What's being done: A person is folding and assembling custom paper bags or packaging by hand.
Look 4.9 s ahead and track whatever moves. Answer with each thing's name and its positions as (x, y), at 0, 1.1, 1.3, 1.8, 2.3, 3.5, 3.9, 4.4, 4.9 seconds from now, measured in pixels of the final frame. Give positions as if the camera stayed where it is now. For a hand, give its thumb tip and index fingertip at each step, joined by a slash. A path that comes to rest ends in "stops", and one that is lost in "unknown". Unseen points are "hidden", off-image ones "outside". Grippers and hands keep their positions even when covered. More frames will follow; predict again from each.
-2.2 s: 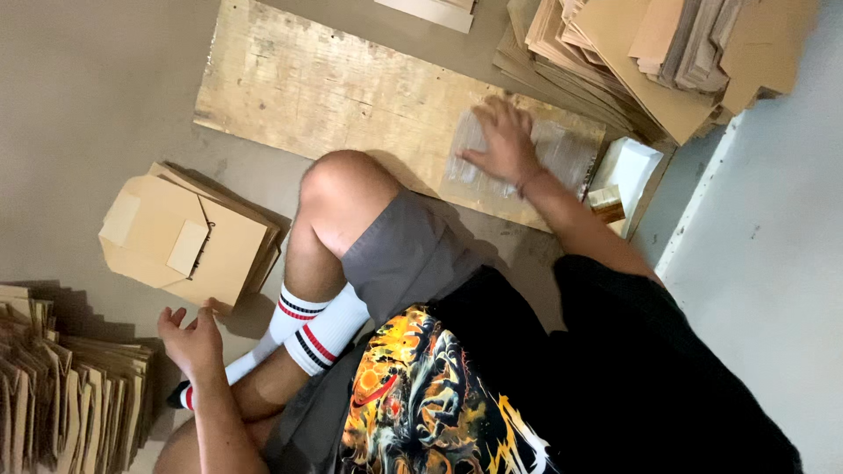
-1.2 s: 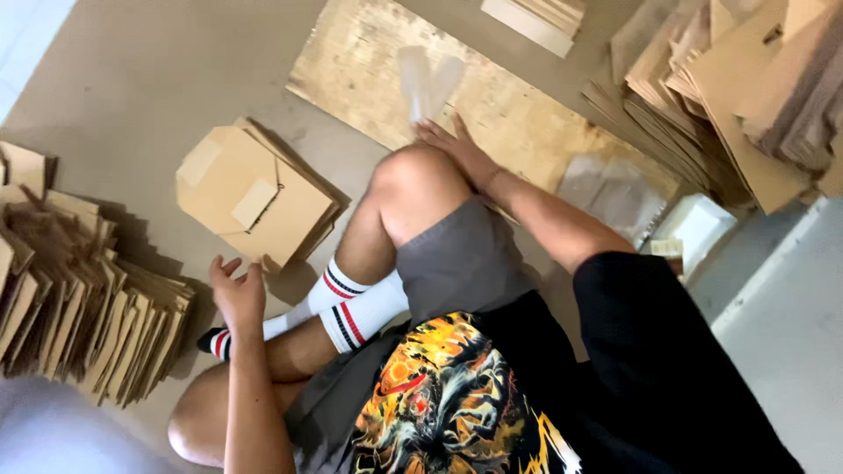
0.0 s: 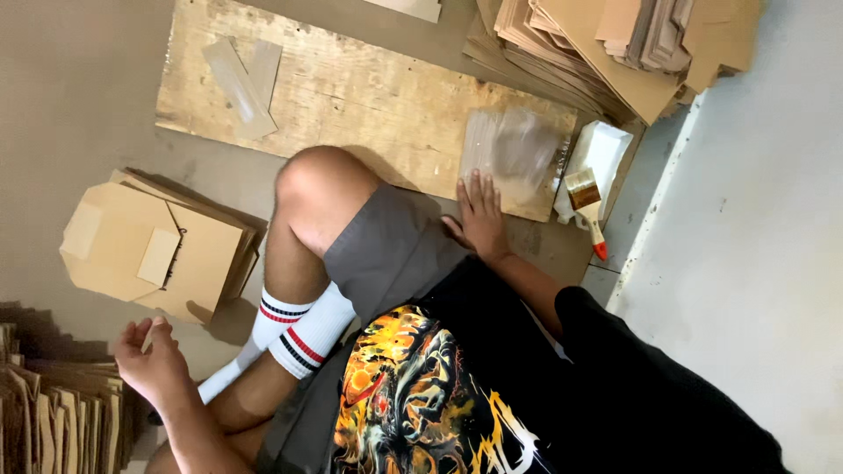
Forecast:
brown paper bag: (153, 250) (153, 250) (153, 250) (153, 250) (141, 250) (133, 252) (128, 257) (119, 268) (85, 291)
wide bunch of glued paper strips: (498, 151) (322, 67) (318, 72) stops
narrow bunch of glued paper strips: (535, 151) (535, 151) (402, 110) (387, 95) stops
left hand: (155, 321)/(136, 324) (160, 319)/(128, 324) (158, 314)/(125, 318) (158, 315)/(130, 318) (210, 300)/(176, 292) (146, 333)/(142, 330) (206, 305)/(208, 296) (203, 305)/(200, 305) (131, 335)/(137, 333)
right hand: (442, 218)/(459, 180) (332, 151)/(314, 123) (382, 161)/(404, 118) (411, 133)/(425, 106) (413, 114)/(415, 98) (232, 246)/(243, 241) (192, 277)/(196, 274) (163, 329)/(194, 287) (131, 265)/(88, 280)

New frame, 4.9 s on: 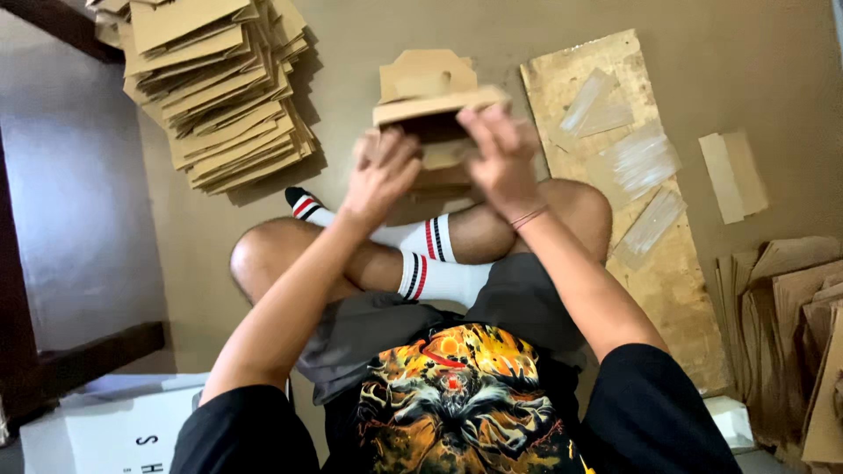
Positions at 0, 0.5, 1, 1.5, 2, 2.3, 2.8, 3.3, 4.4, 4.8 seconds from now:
brown paper bag: (440, 116) (429, 149) (401, 112) (211, 6) hidden hidden hidden (188, 28) stops
brown paper bag: (427, 71) (427, 71) (427, 71) (427, 71) (427, 71) (516, 137) (512, 113) (464, 112) (422, 110) (423, 109)
glued paper strip: hidden hidden hidden hidden hidden (665, 235) (694, 176) hidden hidden hidden
left hand: (412, 163)/(417, 166) (393, 157)/(373, 149) (374, 153)/(345, 112) (188, 86)/(171, 88) (440, 177)/(430, 146) (438, 194)/(429, 160) (432, 163)/(429, 162) (445, 165)/(453, 153) (418, 190)/(411, 175) (420, 182)/(409, 153)
right hand: (473, 135)/(461, 117) (473, 166)/(477, 158) (473, 164)/(453, 141) (569, 150)/(586, 174) (630, 259)/(656, 257) (637, 267)/(651, 260) (659, 229)/(675, 211) (456, 195)/(459, 194) (439, 167)/(452, 169) (442, 181)/(455, 169)

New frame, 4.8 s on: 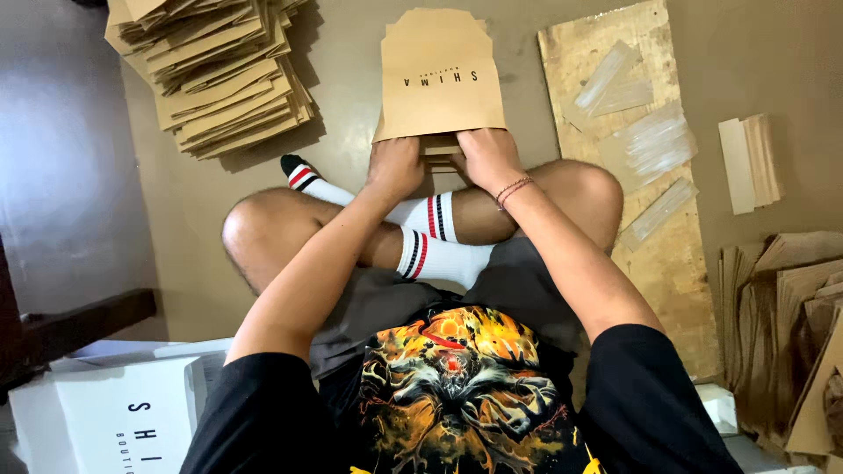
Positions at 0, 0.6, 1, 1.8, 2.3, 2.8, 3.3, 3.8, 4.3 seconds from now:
brown paper bag: (440, 76) (443, 79) (453, 62) (442, 86) (455, 76) (451, 74) (443, 88) (442, 87) (449, 81)
glued paper strip: hidden hidden hidden (664, 214) (586, 116) hidden hidden hidden hidden
left hand: (428, 157)/(417, 125) (413, 125)/(416, 107) (447, 153)/(434, 108) (438, 158)/(426, 123) (445, 135)/(444, 129) (440, 142)/(450, 135) (417, 166)/(419, 165) (423, 165)/(418, 158) (385, 118)/(415, 97)
right hand: (451, 157)/(465, 145) (484, 114)/(481, 110) (457, 160)/(456, 162) (629, 240)/(643, 239) (624, 179)/(630, 151) (460, 153)/(464, 153) (462, 158)/(464, 160) (448, 164)/(460, 159) (485, 118)/(488, 117)

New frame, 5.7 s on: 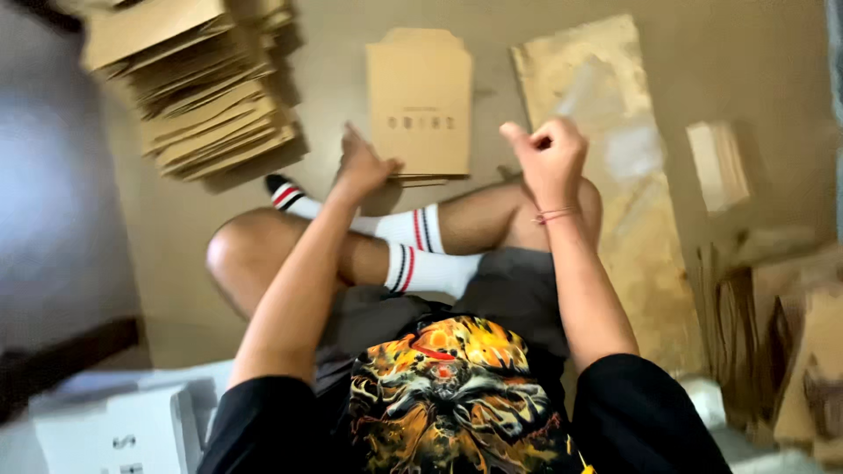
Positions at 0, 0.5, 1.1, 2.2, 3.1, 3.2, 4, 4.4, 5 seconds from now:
brown paper bag: (419, 103) (419, 103) (423, 85) (416, 93) (416, 77) (425, 81) (434, 91) (430, 102) (425, 104)
glued paper strip: hidden (629, 211) (491, 157) hidden hidden hidden hidden hidden hidden
left hand: (400, 163)/(346, 122) (428, 182)/(413, 128) (410, 151)/(417, 132) (399, 170)/(401, 170) (410, 159)/(397, 146) (412, 139)/(410, 147) (434, 173)/(424, 128) (442, 189)/(443, 151) (452, 185)/(445, 146)
right hand: (507, 127)/(535, 146) (599, 241)/(623, 244) (548, 180)/(529, 148) (438, 160)/(443, 166) (418, 157)/(413, 149) (429, 142)/(432, 144) (471, 162)/(468, 169) (613, 181)/(630, 192) (630, 212)/(640, 203)

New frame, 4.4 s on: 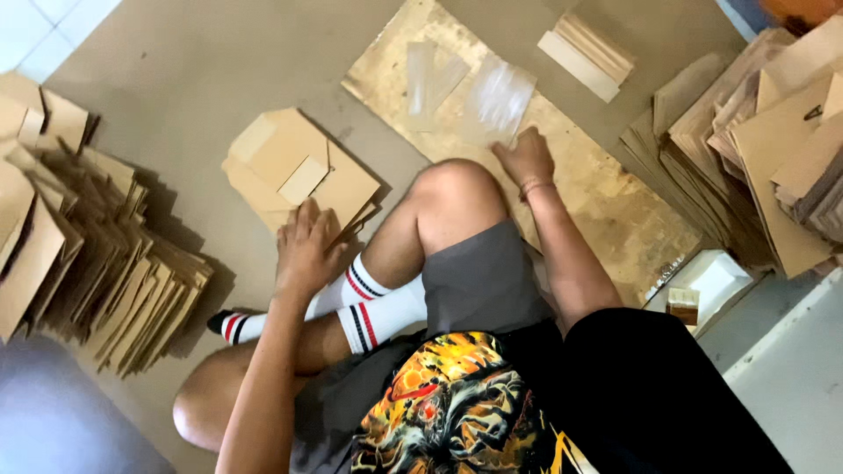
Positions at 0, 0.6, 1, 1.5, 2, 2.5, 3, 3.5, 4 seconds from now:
brown paper bag: (300, 174) (312, 173) (298, 172) (266, 177) (278, 187) (274, 188) (255, 190) (233, 213) outside
glued paper strip: hidden (514, 107) (511, 100) (334, 211) hidden hidden hidden hidden hidden
left hand: (346, 245)/(327, 212) (357, 232)/(331, 204) (319, 233)/(319, 229) (299, 225)/(300, 217) (344, 251)/(345, 246) (324, 245)/(297, 224) (251, 255)/(227, 213) (243, 263)/(244, 258) outside
right hand: (489, 141)/(513, 138) (528, 152)/(530, 140) (512, 134)/(514, 111) (356, 227)/(346, 203) (344, 225)/(350, 226) (332, 223)/(340, 217) (294, 197)/(286, 148) (307, 230)/(295, 218) (464, 121)/(473, 115)

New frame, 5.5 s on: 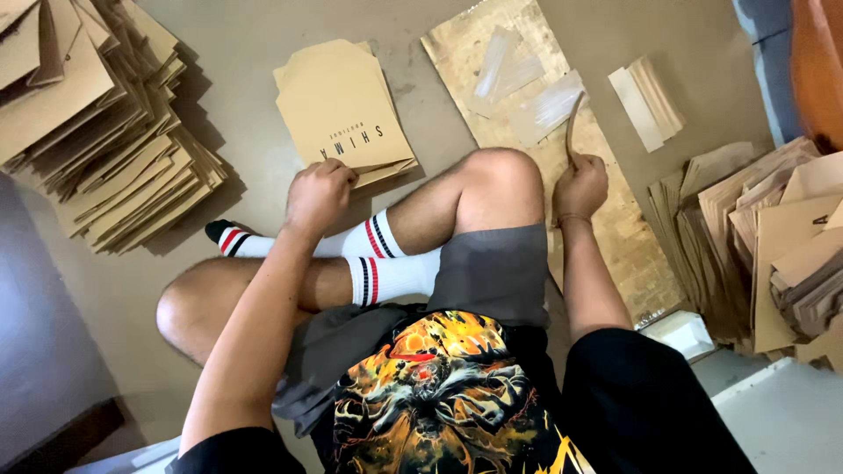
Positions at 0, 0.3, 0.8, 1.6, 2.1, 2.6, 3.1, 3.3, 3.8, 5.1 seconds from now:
brown paper bag: (342, 111) (333, 107) (330, 108) (326, 115) (315, 110) (318, 120) (346, 96) (351, 93) (344, 83) (325, 119)
glued paper strip: (572, 129) (548, 105) hidden hidden hidden hidden hidden hidden hidden hidden
glued paper strip: hidden hidden hidden hidden hidden hidden hidden (490, 68) (507, 55) hidden
left hand: (349, 183)/(348, 182) (349, 175)/(351, 170) (358, 174)/(364, 160) (347, 184)/(336, 163) (345, 175)/(338, 159) (303, 168)/(290, 137) (356, 183)/(328, 155) (375, 180)/(349, 137) (355, 155)/(352, 150) (335, 188)/(342, 186)
right hand: (574, 166)/(571, 156) (556, 137)/(565, 114) (372, 188)/(382, 182) (378, 173)/(385, 172) (352, 185)/(352, 179) (381, 132)/(373, 126) (421, 132)/(427, 134) (482, 111)/(494, 110) (493, 101)/(488, 100) (367, 172)/(368, 159)

